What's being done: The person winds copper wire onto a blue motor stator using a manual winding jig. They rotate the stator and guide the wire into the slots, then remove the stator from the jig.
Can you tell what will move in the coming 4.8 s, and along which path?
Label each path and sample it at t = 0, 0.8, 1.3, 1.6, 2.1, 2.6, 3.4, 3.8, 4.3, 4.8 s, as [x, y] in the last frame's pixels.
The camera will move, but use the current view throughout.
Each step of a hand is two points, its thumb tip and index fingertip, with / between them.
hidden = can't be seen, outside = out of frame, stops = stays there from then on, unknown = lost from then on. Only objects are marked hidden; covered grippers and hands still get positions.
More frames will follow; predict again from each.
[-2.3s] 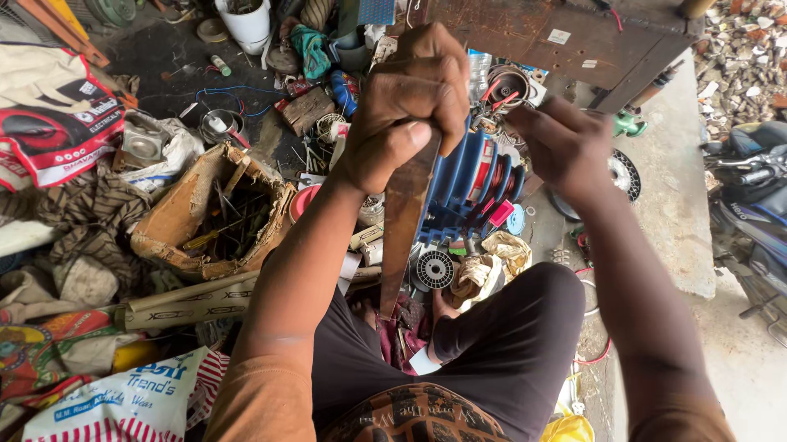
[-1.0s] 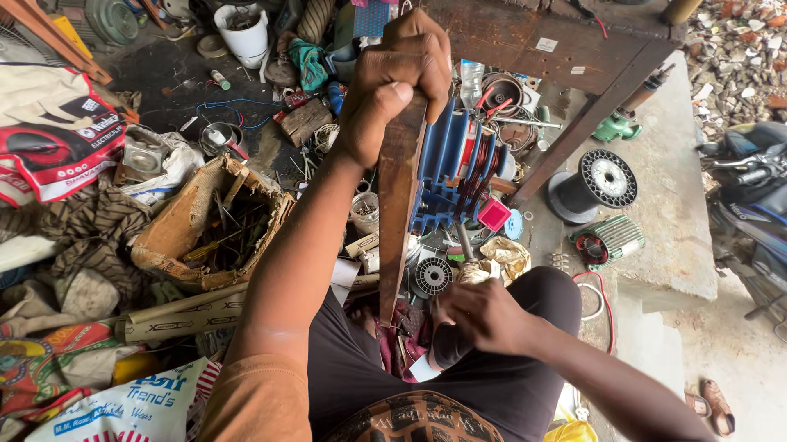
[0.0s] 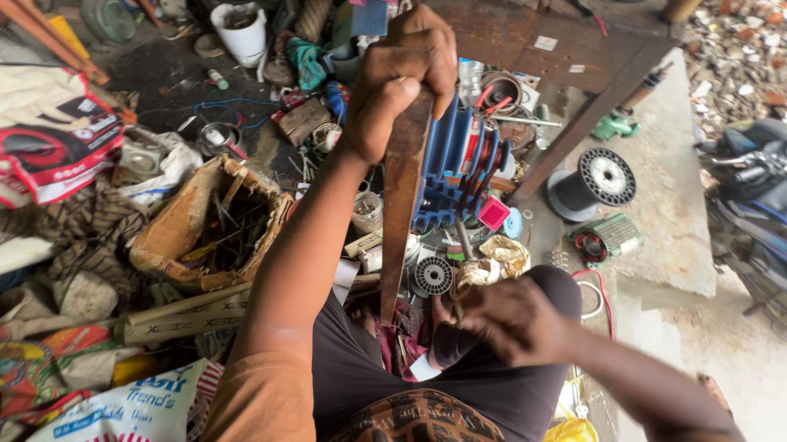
wooden winding jig with blue stepped former: [430, 162] [425, 158] [449, 189] [440, 178] [431, 158] [436, 187] [430, 176] [429, 171] [424, 173] [422, 172]
copper wire: [487, 162] [476, 155] [496, 189] [489, 168] [476, 159] [486, 191] [477, 177] [476, 174] [473, 173] [479, 170]
left hand: [416, 91]/[432, 110] [400, 80]/[420, 102] [434, 145]/[443, 155] [432, 116]/[436, 127] [405, 90]/[422, 105] [417, 144]/[427, 158] [409, 127]/[422, 139] [408, 121]/[420, 134] [404, 121]/[420, 133] [400, 113]/[417, 127]
right hand: [478, 324]/[477, 323] [452, 304]/[446, 298] [526, 111]/[512, 106] [496, 180]/[493, 171] [450, 274]/[447, 273] [527, 135]/[516, 128] [467, 227]/[468, 208] [464, 233]/[470, 232] [445, 250]/[446, 246] [444, 255]/[445, 249]

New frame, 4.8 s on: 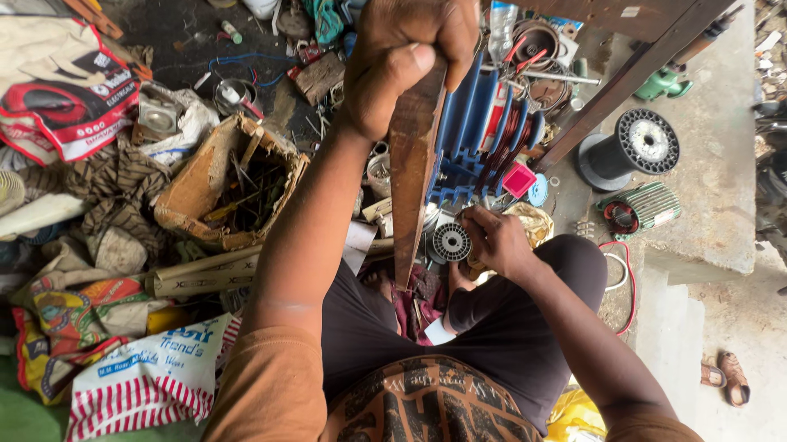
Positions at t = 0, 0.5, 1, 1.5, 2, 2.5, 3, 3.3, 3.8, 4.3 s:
wooden winding jig with blue stepped former: [448, 133] [449, 136] [461, 128] [454, 133] [468, 138] [450, 126] [474, 160] [453, 141] [464, 155] [452, 145]
copper wire: [508, 133] [515, 135] [522, 129] [526, 127] [528, 128] [523, 118] [531, 156] [523, 137] [528, 143] [523, 138]
left hand: [425, 61]/[443, 80] [433, 63]/[458, 79] [450, 56]/[467, 71] [449, 54]/[466, 73] [461, 64]/[475, 82] [440, 48]/[452, 68] [466, 110]/[473, 122] [443, 70]/[454, 93] [456, 89]/[478, 99] [444, 68]/[466, 88]
right hand: [465, 224]/[466, 218] [472, 214]/[478, 216] [461, 212]/[467, 214] [465, 209]/[461, 203] [552, 155]/[538, 144] [468, 256]/[455, 242] [591, 48]/[576, 42] [471, 273]/[474, 261] [555, 105]/[555, 107] [558, 91]/[544, 96]

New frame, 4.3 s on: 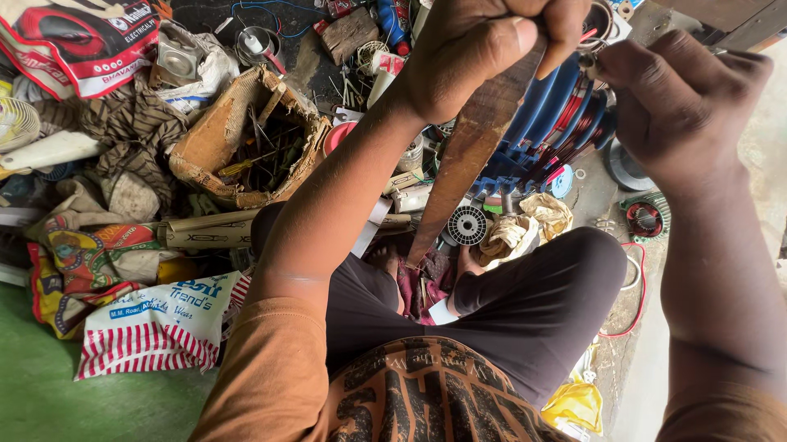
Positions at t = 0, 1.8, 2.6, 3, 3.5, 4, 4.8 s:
wooden winding jig with blue stepped former: [509, 125] [512, 124] [531, 161] [532, 148] [528, 134] [511, 114] [519, 130]
copper wire: [578, 125] [572, 123] [579, 150] [577, 146] [572, 141] [549, 118] [540, 129]
left hand: [520, 32]/[535, 60] [523, 44]/[530, 66] [545, 99]/[536, 107] [537, 84]/[542, 96] [535, 74]/[537, 90] [515, 45]/[521, 69] [522, 64]/[522, 88]
right hand: [630, 75]/[614, 80] [505, 195]/[498, 171] [589, 72]/[584, 58] [525, 145]/[531, 127] [513, 184]/[512, 159] [476, 252]/[476, 249] [498, 225]/[493, 202]

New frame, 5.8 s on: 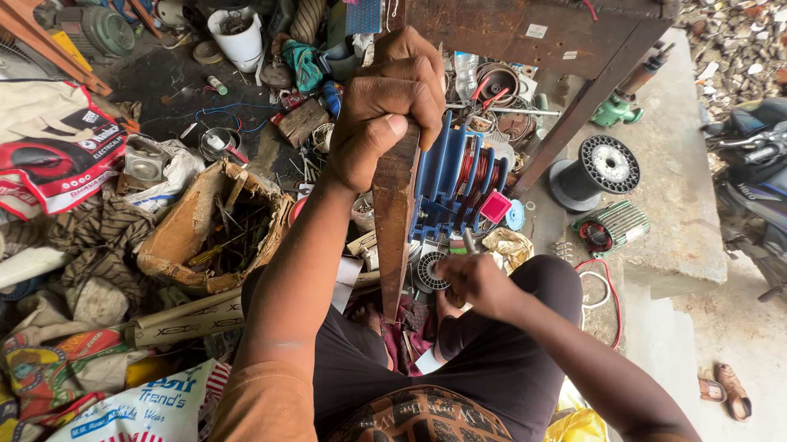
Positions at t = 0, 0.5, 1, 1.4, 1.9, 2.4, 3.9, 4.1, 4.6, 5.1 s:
wooden winding jig with blue stepped former: [425, 178] [449, 195] [421, 174] [436, 204] [411, 176] [403, 194] [407, 203] [398, 176] [416, 211] [397, 177]
copper wire: [466, 169] [490, 186] [483, 158] [498, 189] [469, 162] [474, 178] [482, 189] [458, 163] [474, 202] [460, 169]
left hand: [403, 128]/[422, 139] [440, 148]/[447, 161] [408, 118]/[426, 133] [419, 167]/[435, 171] [397, 114]/[418, 127] [395, 140]/[415, 154] [393, 159]/[411, 168] [376, 125]/[399, 140] [406, 161]/[420, 176] [374, 121]/[399, 138]
right hand: [446, 279]/[441, 274] [534, 155]/[541, 150] [452, 345]/[450, 330] [507, 142]/[505, 113] [489, 295]/[482, 292] [445, 277]/[440, 269] [456, 236]/[454, 208] [438, 267]/[434, 264] [510, 180]/[512, 170] [450, 327]/[437, 325]

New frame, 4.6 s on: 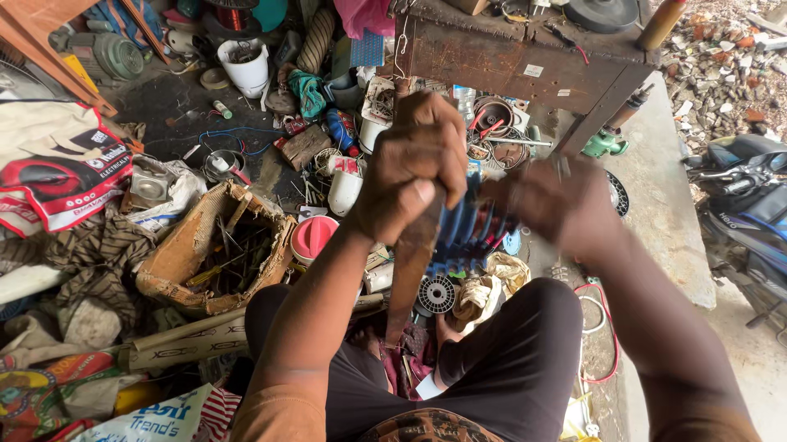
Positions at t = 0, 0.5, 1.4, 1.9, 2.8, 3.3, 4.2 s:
wooden winding jig with blue stepped former: [440, 228] [422, 198] [425, 191] [446, 227] [434, 223] [437, 216] [454, 218]
copper wire: [482, 223] [464, 194] [462, 191] [480, 229] [476, 212] [479, 207] [489, 208]
left hand: [434, 183]/[442, 197] [405, 147]/[422, 163] [405, 137]/[424, 157] [430, 204]/[441, 219] [416, 183]/[432, 194] [431, 163]/[443, 182] [446, 167]/[454, 186]
right hand: [515, 203]/[517, 194] [456, 348]/[443, 346] [456, 371]/[438, 362] [534, 128]/[504, 139] [468, 212]/[461, 196] [510, 232]/[503, 230] [518, 216]/[515, 209]

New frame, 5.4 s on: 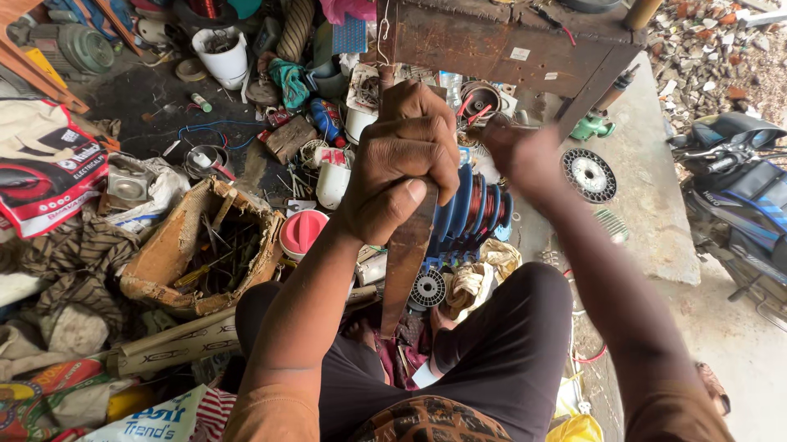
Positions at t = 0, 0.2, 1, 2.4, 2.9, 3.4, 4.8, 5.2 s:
wooden winding jig with blue stepped former: [438, 219] [421, 205] [419, 215] [427, 224] [401, 189] [410, 239] [416, 200] [420, 192]
copper wire: [475, 209] [465, 197] [469, 193] [468, 214] [450, 169] [478, 203] [459, 188] [460, 184]
left hand: [429, 186]/[437, 197] [405, 166]/[421, 176] [406, 171]/[419, 180] [419, 194]/[424, 202] [377, 128]/[396, 140] [391, 198]/[415, 208] [404, 149]/[416, 151] [406, 134]/[416, 141]
right hand: [486, 139]/[487, 141] [443, 269]/[439, 262] [442, 243]/[433, 221] [499, 144]/[487, 134] [466, 356]/[452, 344] [449, 222]/[442, 210] [473, 159]/[471, 155] [473, 153]/[468, 147]

